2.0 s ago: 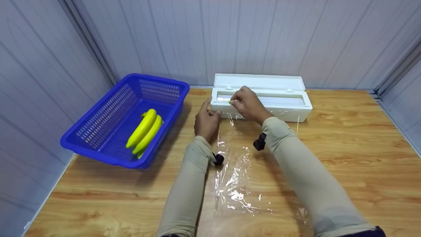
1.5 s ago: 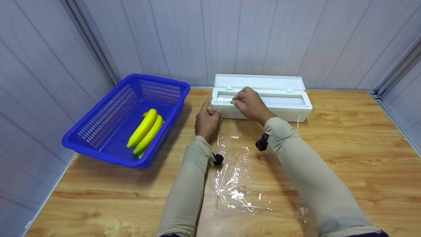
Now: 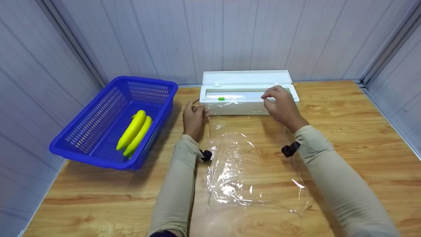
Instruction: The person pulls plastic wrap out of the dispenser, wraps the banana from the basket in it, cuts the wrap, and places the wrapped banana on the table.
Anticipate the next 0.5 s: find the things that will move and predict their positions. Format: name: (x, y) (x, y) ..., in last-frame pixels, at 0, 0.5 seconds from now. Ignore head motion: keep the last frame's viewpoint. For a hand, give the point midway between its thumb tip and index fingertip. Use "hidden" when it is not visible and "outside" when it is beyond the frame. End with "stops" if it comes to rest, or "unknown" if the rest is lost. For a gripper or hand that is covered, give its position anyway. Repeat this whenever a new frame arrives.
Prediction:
right hand: (261, 98) (271, 97)

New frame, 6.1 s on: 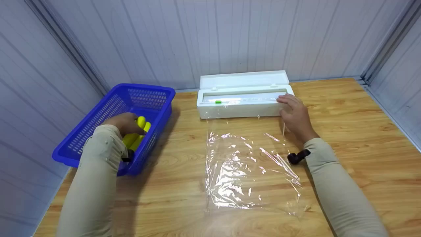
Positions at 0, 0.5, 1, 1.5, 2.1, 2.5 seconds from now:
bunch of yellow bananas: (134, 136) (133, 137) (131, 137) (129, 134) (127, 118) (132, 100)
left hand: (141, 126) (136, 133) (131, 131) (128, 129) (120, 118) (123, 104)

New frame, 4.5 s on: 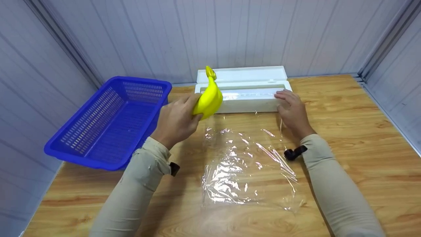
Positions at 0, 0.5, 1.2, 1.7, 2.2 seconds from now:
bunch of yellow bananas: (208, 101) (219, 112) (230, 124) (239, 130) (249, 137)
left hand: (200, 104) (212, 112) (223, 123) (233, 129) (242, 134)

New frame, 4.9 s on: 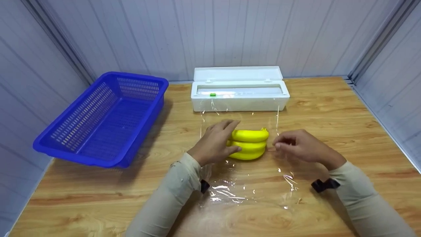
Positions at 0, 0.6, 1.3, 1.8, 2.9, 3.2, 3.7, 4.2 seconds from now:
clear plastic wrap sheet: (244, 161) (244, 161) (244, 160) (243, 161) (242, 153) (242, 150) (242, 144) (242, 141)
left hand: (239, 133) (230, 128) (240, 169) (236, 188) (229, 182) (231, 172) (232, 159) (231, 154)
right hand: (273, 144) (260, 180) (256, 209) (256, 199) (255, 174) (257, 173) (266, 160) (269, 150)

